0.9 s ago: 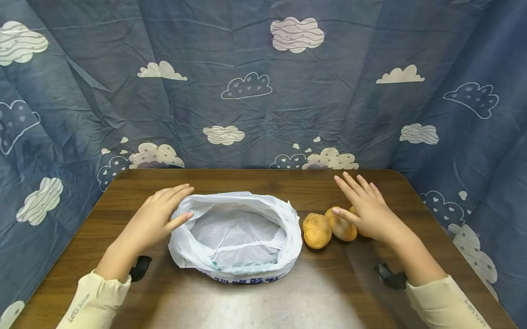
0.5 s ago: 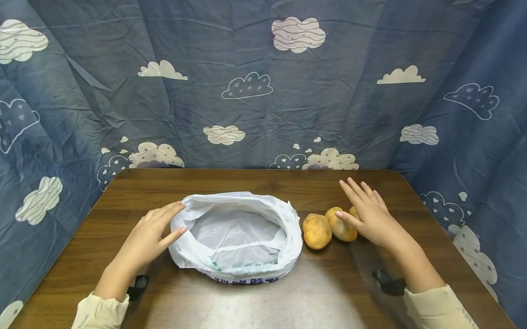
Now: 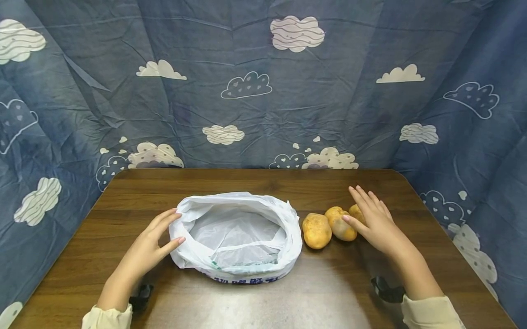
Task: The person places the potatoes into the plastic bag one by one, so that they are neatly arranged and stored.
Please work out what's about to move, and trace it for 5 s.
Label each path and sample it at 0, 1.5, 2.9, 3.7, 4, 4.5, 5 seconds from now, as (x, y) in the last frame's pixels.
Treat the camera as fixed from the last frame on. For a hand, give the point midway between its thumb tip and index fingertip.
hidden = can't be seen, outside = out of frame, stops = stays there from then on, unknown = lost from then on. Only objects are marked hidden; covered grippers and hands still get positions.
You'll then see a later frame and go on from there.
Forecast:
yellow potato: (362, 218) (364, 219) (352, 196) (291, 199) (269, 205) (237, 218) (220, 230)
right hand: (352, 201) (374, 215) (364, 195) (302, 201) (280, 207) (246, 219) (228, 228)

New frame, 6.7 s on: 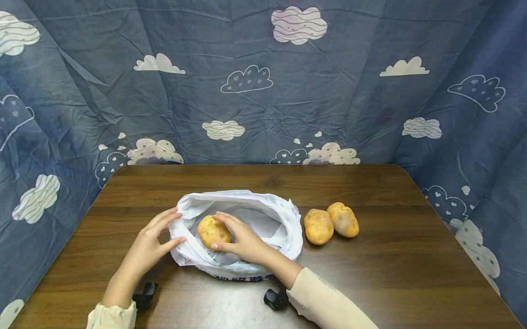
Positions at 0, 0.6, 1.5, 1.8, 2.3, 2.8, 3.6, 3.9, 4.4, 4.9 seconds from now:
yellow potato with gray patch: (343, 220) (343, 220) (343, 220) (343, 220) (343, 220) (343, 220) (342, 219) (342, 219) (346, 215) (348, 210)
right hand: (221, 229) (227, 229) (274, 213) (295, 208) (325, 203) (350, 203) (350, 211) (350, 212) (357, 208) (360, 204)

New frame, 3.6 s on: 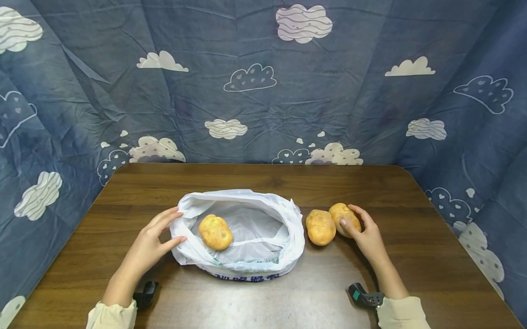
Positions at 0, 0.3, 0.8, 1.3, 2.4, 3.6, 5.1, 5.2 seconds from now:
yellow potato with gray patch: (345, 220) (345, 220) (349, 216) (351, 211) (324, 207) (253, 219) (242, 231) (242, 231)
right hand: (352, 212) (352, 213) (359, 209) (362, 205) (335, 204) (260, 216) (248, 224) (247, 225)

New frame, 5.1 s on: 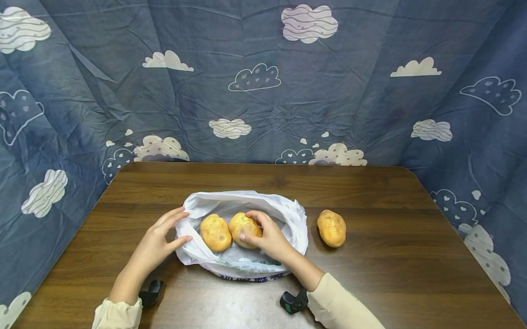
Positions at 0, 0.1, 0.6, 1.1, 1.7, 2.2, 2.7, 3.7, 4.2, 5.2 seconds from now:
right hand: (251, 224) (251, 225) (250, 223) (254, 220) (280, 208) (307, 206) (328, 207) (338, 220) (338, 221) (341, 215)

